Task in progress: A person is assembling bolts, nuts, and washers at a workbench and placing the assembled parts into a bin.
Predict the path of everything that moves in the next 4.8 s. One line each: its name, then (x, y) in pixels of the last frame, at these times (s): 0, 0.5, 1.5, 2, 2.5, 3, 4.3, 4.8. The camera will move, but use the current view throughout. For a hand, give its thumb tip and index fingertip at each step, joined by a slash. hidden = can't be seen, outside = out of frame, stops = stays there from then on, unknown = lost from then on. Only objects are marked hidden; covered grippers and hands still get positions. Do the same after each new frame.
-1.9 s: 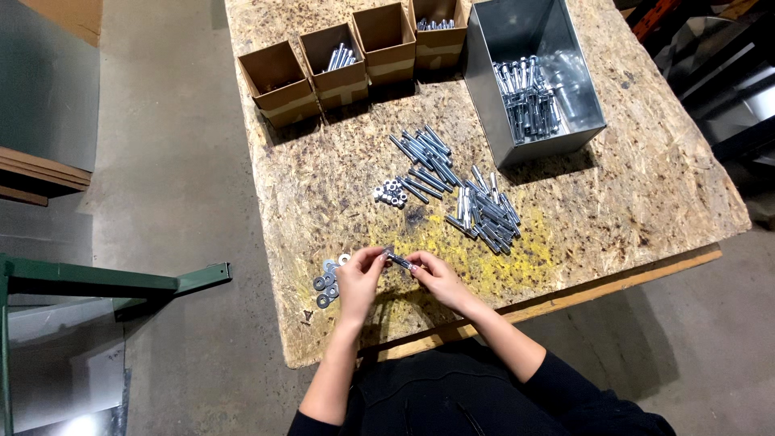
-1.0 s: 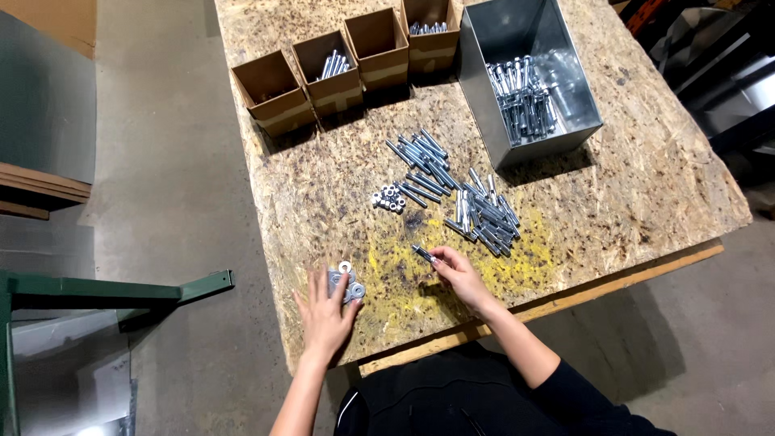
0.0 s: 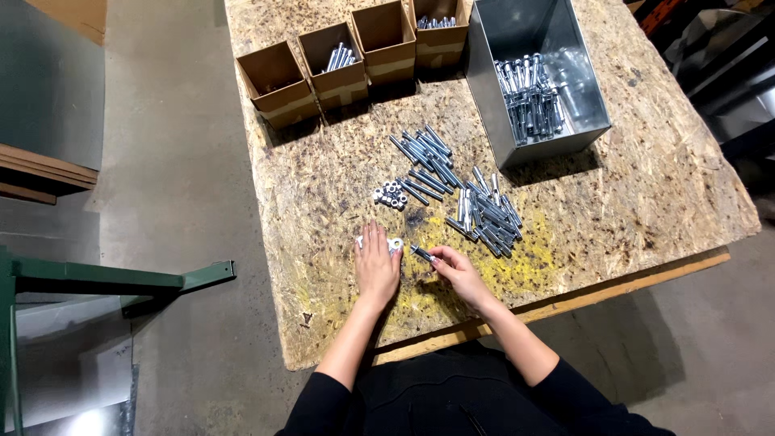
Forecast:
steel bolt with sleeve: (424, 253) (434, 249) (431, 253) (429, 258) (427, 260) (451, 240) (449, 243) (436, 250)
small hex nut: hidden (374, 198) (418, 249) (417, 252) hidden hidden (433, 236) (422, 247)
single flat washer: (415, 248) (425, 244) (423, 250) (420, 253) (419, 255) (444, 235) (439, 238) (427, 247)
left hand: (398, 249)/(382, 227) (381, 206)/(374, 199) (423, 254)/(422, 245) (420, 256)/(420, 245) (414, 254)/(415, 235) (430, 278)/(428, 252) (435, 239)/(438, 232) (423, 243)/(423, 255)
right hand: (435, 262)/(428, 257) (444, 257)/(436, 249) (441, 262)/(436, 255) (440, 263)/(431, 259) (439, 264)/(432, 256) (459, 250)/(455, 241) (455, 255)/(455, 242) (445, 261)/(443, 253)

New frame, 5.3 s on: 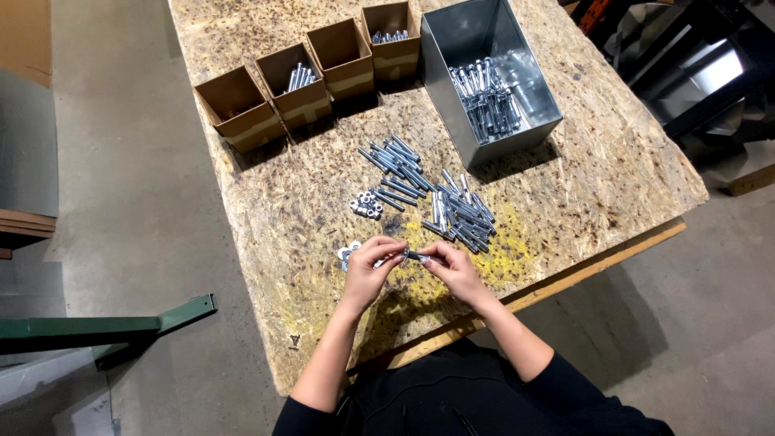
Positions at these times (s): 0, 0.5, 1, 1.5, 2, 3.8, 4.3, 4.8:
steel bolt with sleeve: (415, 256) (413, 258) (414, 258) (413, 260) (418, 251) (503, 73) hidden hidden
small hex nut: (404, 253) (402, 254) (403, 254) (402, 256) (409, 245) (498, 69) hidden hidden
single flat washer: (407, 253) (405, 255) (407, 256) (406, 258) (412, 247) (500, 71) hidden hidden
left hand: (404, 256)/(406, 243) (401, 255)/(400, 240) (403, 256)/(405, 250) (404, 255)/(401, 261) (411, 246)/(402, 253) (379, 244)/(383, 246) (399, 233)/(403, 229) (393, 250)/(394, 243)
right hand: (425, 263)/(420, 257) (421, 264)/(417, 260) (422, 264)/(419, 259) (419, 265)/(416, 259) (423, 254)/(418, 260) (496, 75)/(507, 71) (512, 146)/(517, 134) (437, 246)/(438, 235)

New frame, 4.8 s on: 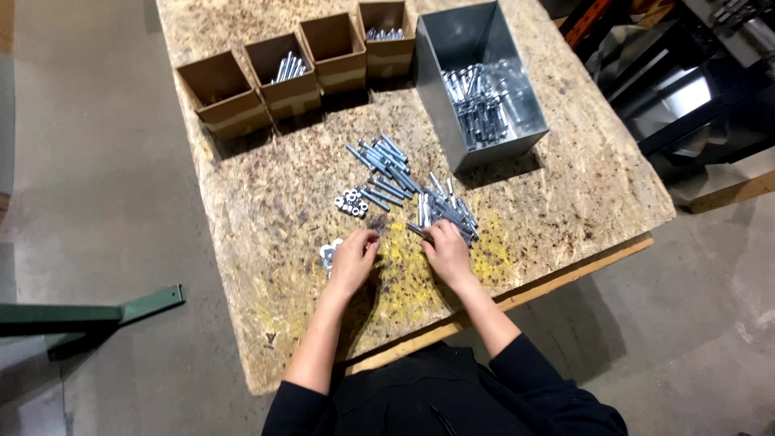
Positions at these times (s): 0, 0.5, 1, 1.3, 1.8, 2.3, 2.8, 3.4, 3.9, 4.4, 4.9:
steel sleeve tube: (417, 230) (418, 231) (428, 233) (439, 232) (426, 231) (405, 238) (411, 239) (392, 237) (402, 233) (382, 255) (383, 253)
long steel bolt: (375, 201) (375, 201) (391, 199) (393, 197) (394, 234) (393, 239) (404, 242) (390, 234) (401, 231) (380, 253) (381, 251)
single flat washer: hidden hidden hidden hidden hidden hidden hidden hidden (328, 252) (350, 238) (371, 237)
left hand: (378, 245)/(379, 238) (353, 217)/(353, 205) (392, 199)/(392, 197) (391, 202)/(393, 187) (397, 241)/(401, 228) (383, 247)/(390, 236) (397, 249)/(400, 239) (393, 236)/(393, 228) (334, 263)/(327, 249) (351, 243)/(345, 234) (369, 246)/(374, 232)
right hand: (422, 244)/(423, 233) (421, 239)/(426, 231) (427, 240)/(432, 235) (427, 236)/(431, 231) (429, 224)/(424, 219) (413, 242)/(409, 233) (402, 247)/(397, 225) (391, 253)/(387, 238) (408, 252)/(408, 242) (396, 272)/(394, 264) (396, 271)/(395, 264)

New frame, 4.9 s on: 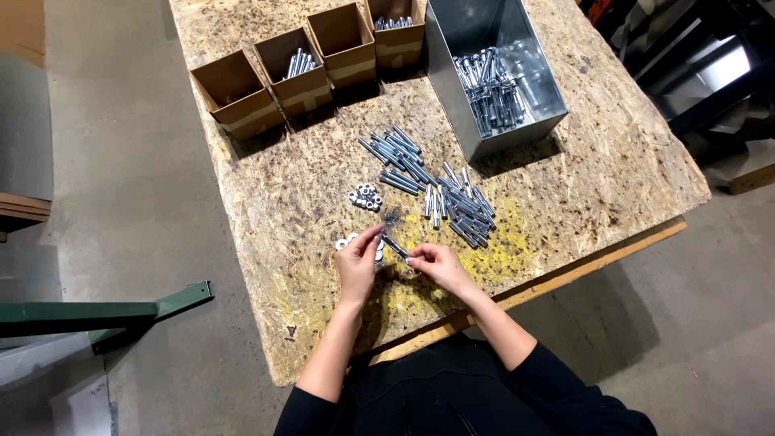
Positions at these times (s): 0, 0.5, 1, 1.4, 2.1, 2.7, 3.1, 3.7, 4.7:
steel sleeve tube: (396, 247) (404, 240) (412, 237) (407, 234) (409, 238) stops
long steel bolt: (394, 245) (402, 238) (409, 234) stops
single flat washer: (381, 231) (394, 229) (403, 225) (398, 223) (394, 229) (393, 233) (393, 233) (393, 237) (400, 227)
small hex nut: hidden hidden (374, 201) (378, 201) (388, 225) (390, 232) (390, 233) (390, 235) (398, 225)
left hand: (381, 241)/(384, 226) (384, 226)/(385, 211) (372, 215)/(372, 210) (379, 208)/(379, 200) (392, 227)/(391, 220) (388, 235)/(389, 229) (389, 235)/(389, 230) (388, 235)/(386, 249) (398, 229)/(404, 221)
right hand: (410, 264)/(408, 257) (414, 257)/(412, 252) (422, 254)/(421, 247) (419, 254)/(417, 247) (424, 253)/(421, 246) (425, 248)/(423, 241) (426, 246)/(423, 241) (429, 243)/(428, 238) (427, 247)/(421, 245)

